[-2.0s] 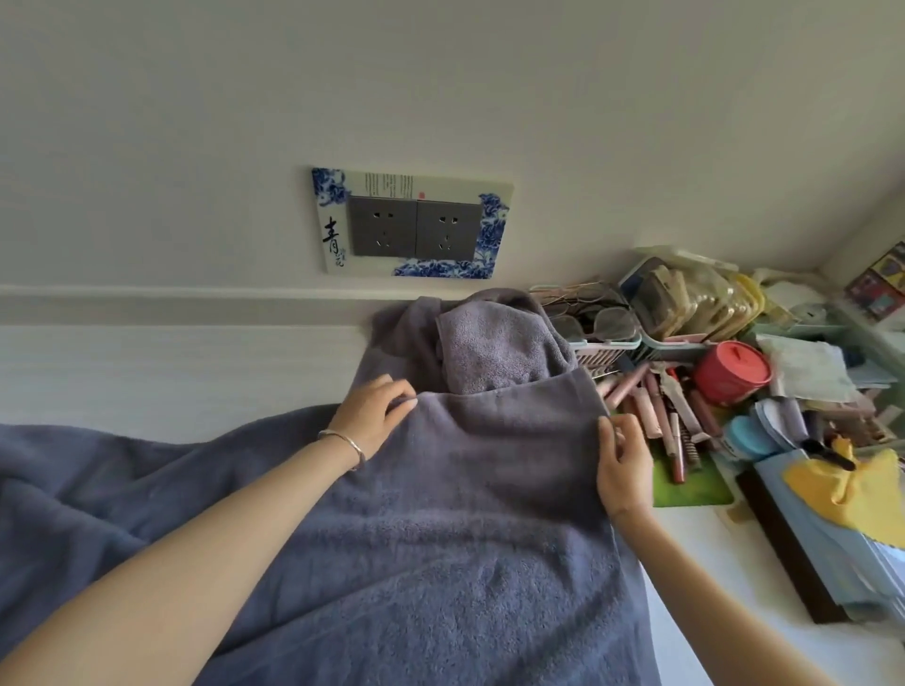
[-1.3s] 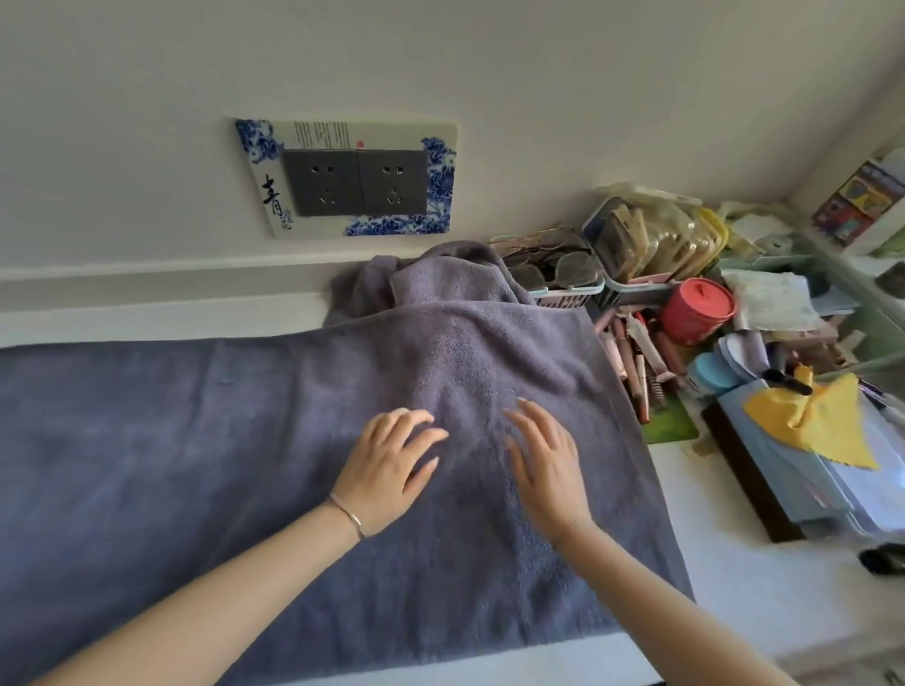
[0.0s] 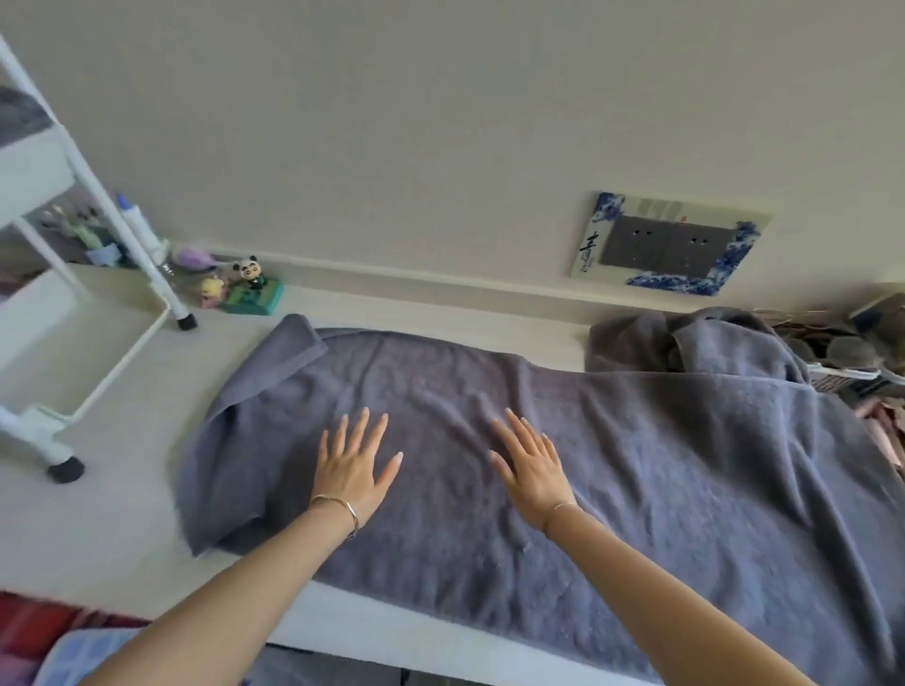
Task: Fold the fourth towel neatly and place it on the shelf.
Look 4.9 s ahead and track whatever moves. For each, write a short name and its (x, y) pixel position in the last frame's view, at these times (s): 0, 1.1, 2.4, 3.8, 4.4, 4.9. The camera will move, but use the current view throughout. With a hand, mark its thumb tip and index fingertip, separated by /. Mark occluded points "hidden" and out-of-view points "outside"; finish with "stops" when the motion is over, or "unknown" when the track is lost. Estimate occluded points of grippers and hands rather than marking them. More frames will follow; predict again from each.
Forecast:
gray-purple bath towel: (580, 474) (580, 474) (580, 474) (589, 483) (451, 470) (367, 467)
left hand: (397, 455)/(384, 411) (223, 400)/(226, 373) (555, 393)/(546, 359) (737, 509)/(702, 484) (419, 432)/(413, 409) (288, 457)/(291, 436)
right hand: (488, 446)/(494, 413) (260, 344)/(265, 321) (651, 421)/(684, 384) (891, 500)/(864, 484) (508, 348)/(485, 341) (408, 425)/(417, 401)

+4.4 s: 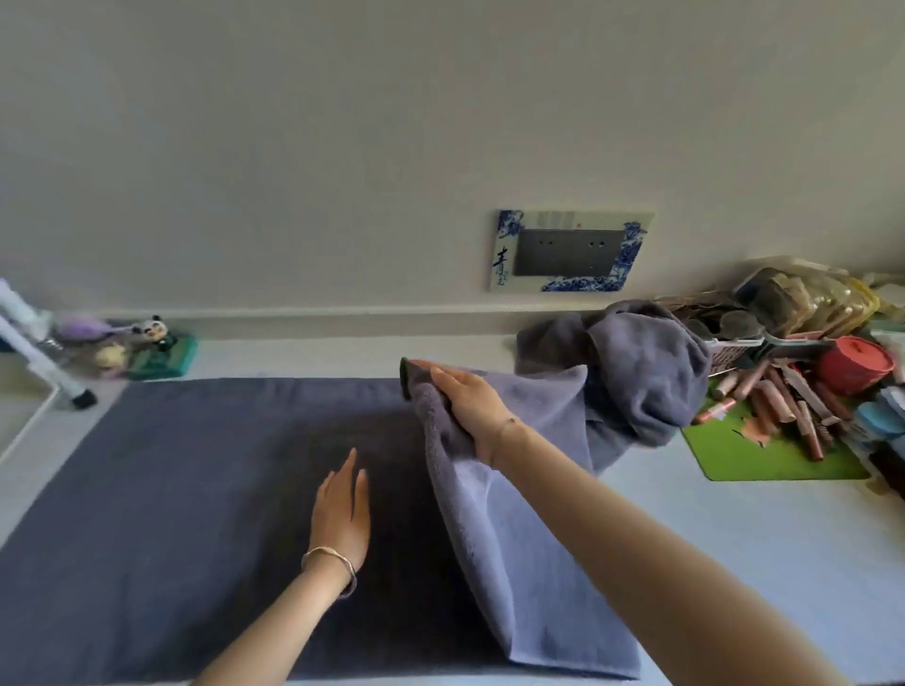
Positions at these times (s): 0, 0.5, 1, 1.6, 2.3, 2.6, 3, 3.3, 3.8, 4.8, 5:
gray-purple bath towel: (396, 509) (316, 520) (336, 532) (366, 541) (396, 522) (386, 488) (263, 474) (262, 507) (253, 508) (287, 520) (294, 512)
left hand: (361, 474)/(353, 450) (221, 530)/(224, 504) (288, 526)/(273, 510) (242, 520)/(270, 550) (311, 545)/(300, 560) (267, 479)/(279, 477) (79, 464)/(96, 466) (79, 538)/(61, 527) (55, 547)/(44, 550) (253, 437)/(261, 425) (275, 419)/(269, 412)
right hand: (434, 375)/(411, 372) (350, 468)/(358, 441) (389, 488)/(405, 471) (317, 455)/(323, 471) (357, 432)/(372, 422) (312, 354)/(324, 359) (168, 302)/(177, 308) (205, 387)/(216, 383) (204, 383)/(212, 383) (314, 399)/(326, 385) (356, 407)/(372, 402)

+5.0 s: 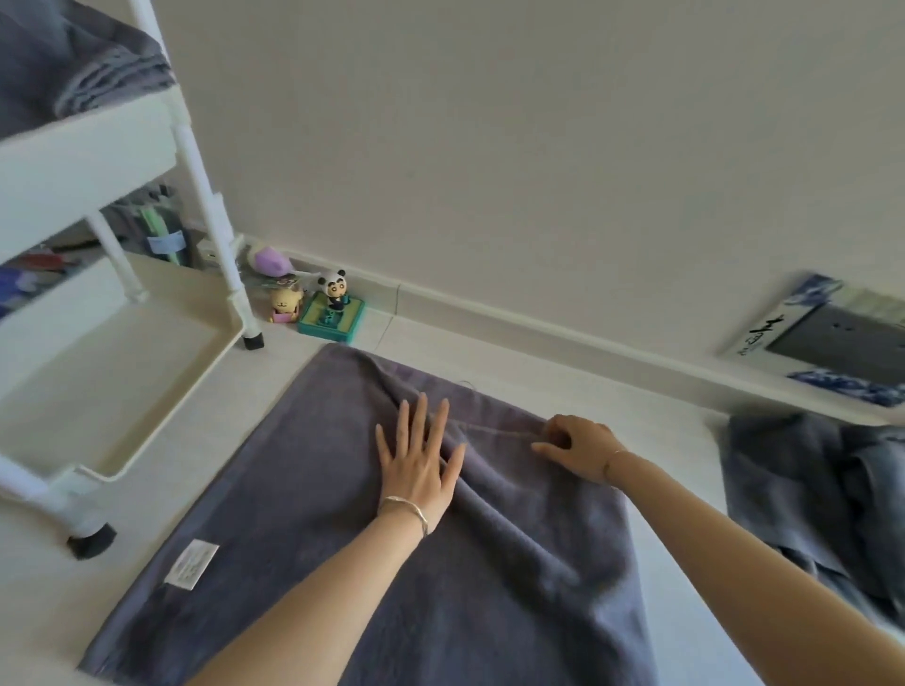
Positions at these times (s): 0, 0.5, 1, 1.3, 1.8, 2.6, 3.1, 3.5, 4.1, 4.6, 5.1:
gray-purple bath towel: (445, 552) (456, 531) (473, 516) (477, 528) (455, 522) (435, 540) (430, 552) (440, 557) (430, 563) (439, 559) (439, 559)
left hand: (455, 438)/(437, 420) (474, 428)/(454, 409) (510, 424)/(489, 387) (512, 424)/(489, 390) (471, 383)/(472, 380) (578, 615)/(563, 584) (580, 618)/(562, 588) (603, 676)/(593, 583) outside/(549, 645) outside/(569, 646) (505, 590)/(494, 524)
right hand: (535, 447)/(548, 445) (581, 414)/(597, 425) (625, 422)/(619, 431) (633, 417)/(676, 436) (611, 420)/(619, 432) (654, 603)/(646, 603) (642, 637)/(640, 620) (750, 666)/(785, 677) outside outside outside

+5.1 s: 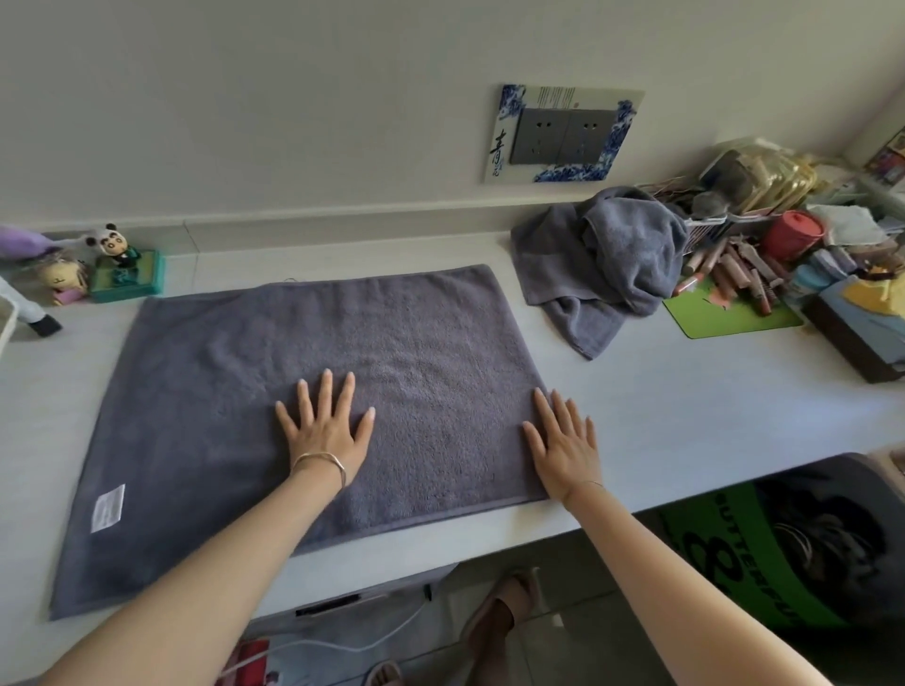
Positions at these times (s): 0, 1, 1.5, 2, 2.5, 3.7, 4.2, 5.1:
gray-purple bath towel: (311, 403) (389, 393) (321, 426) (330, 432) (385, 453) (380, 434) (377, 436) (385, 434)
left hand: (370, 407)/(348, 370) (367, 355)/(352, 331) (142, 396)/(194, 382) (256, 400)/(220, 369) (364, 373)/(356, 338) (234, 431)/(214, 426) (210, 444)/(197, 456) (316, 414)/(302, 369)
right hand: (527, 422)/(540, 389) (480, 267)/(470, 249) (208, 356)/(212, 329) (333, 359)/(339, 348) (426, 382)/(429, 382) (493, 392)/(508, 415) (512, 392)/(528, 395) (489, 386)/(519, 365)

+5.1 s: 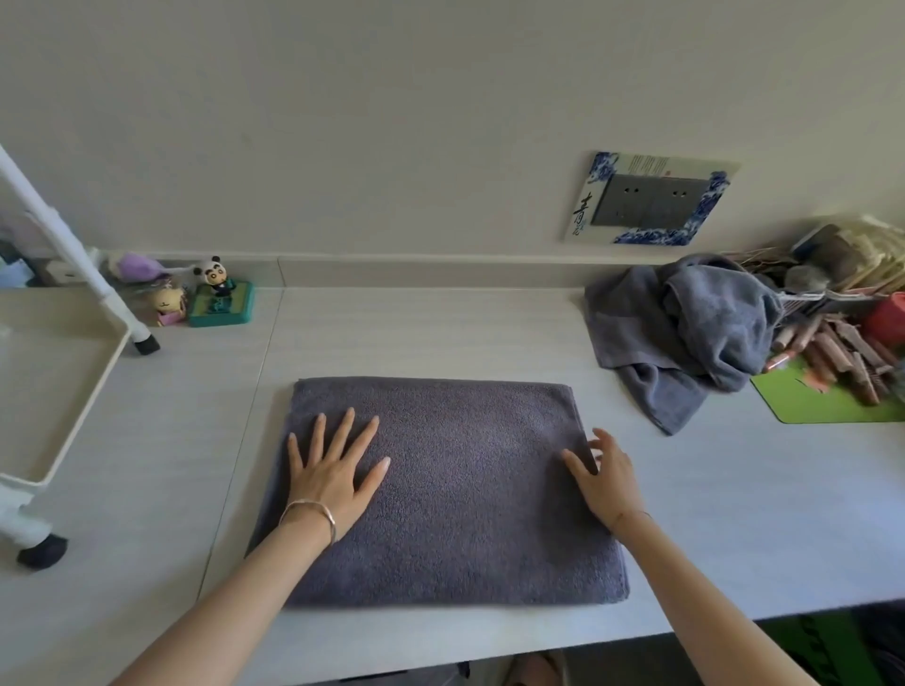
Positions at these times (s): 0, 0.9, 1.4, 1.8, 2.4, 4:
gray-purple bath towel: (445, 488) (402, 482) (375, 463) (367, 486) (374, 479) (269, 108)
left hand: (387, 464)/(373, 413) (296, 436)/(313, 427) (272, 425)/(319, 434) (348, 448)/(353, 398) (342, 444)/(340, 401) outside/(49, 64)
right hand: (561, 452)/(592, 432) (408, 408)/(408, 369) (288, 478)/(319, 423) (382, 431)/(395, 396) (407, 431)/(439, 425) (245, 27)/outside

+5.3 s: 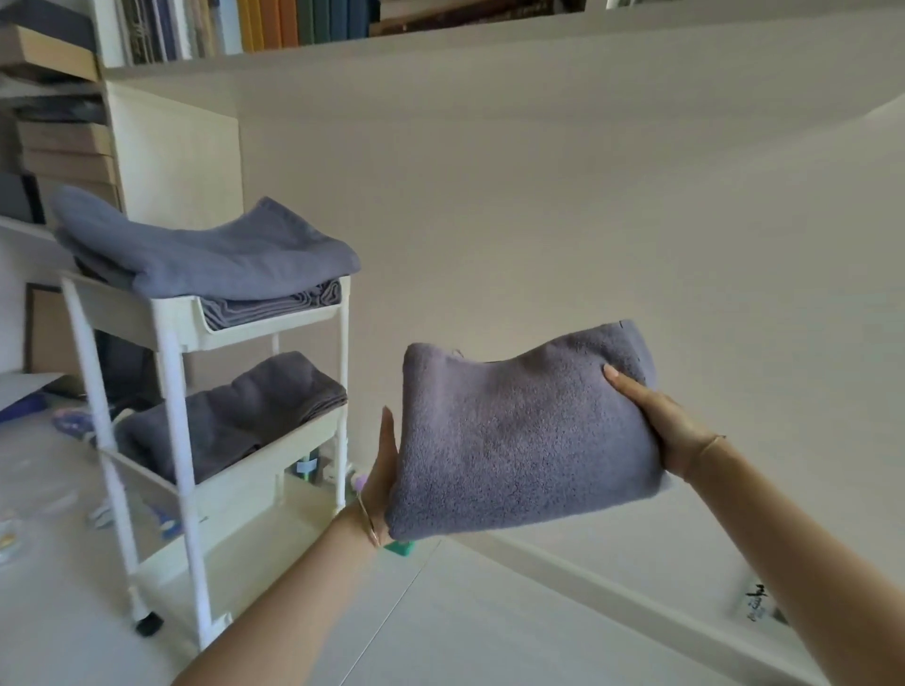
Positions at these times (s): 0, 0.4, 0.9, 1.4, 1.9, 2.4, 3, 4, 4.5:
gray-purple bath towel: (523, 438) (529, 449) (366, 426) (303, 406) (294, 392) (277, 401) (250, 395) (241, 390) (219, 400)
left hand: (407, 411)/(462, 453) (468, 434)/(462, 441) (284, 387)/(260, 350) (259, 371)/(235, 340) (272, 362)/(219, 339) (230, 366)/(189, 352) (153, 395)/(127, 359) (261, 424)/(214, 407) (424, 418)/(404, 382)
right hand: (596, 373)/(584, 382) (587, 393)/(584, 410) (394, 380)/(396, 359) (311, 358)/(309, 353) (291, 339)/(294, 330) (279, 349)/(290, 337) (282, 330)/(290, 339) (281, 401)/(274, 399) (452, 426)/(454, 393)

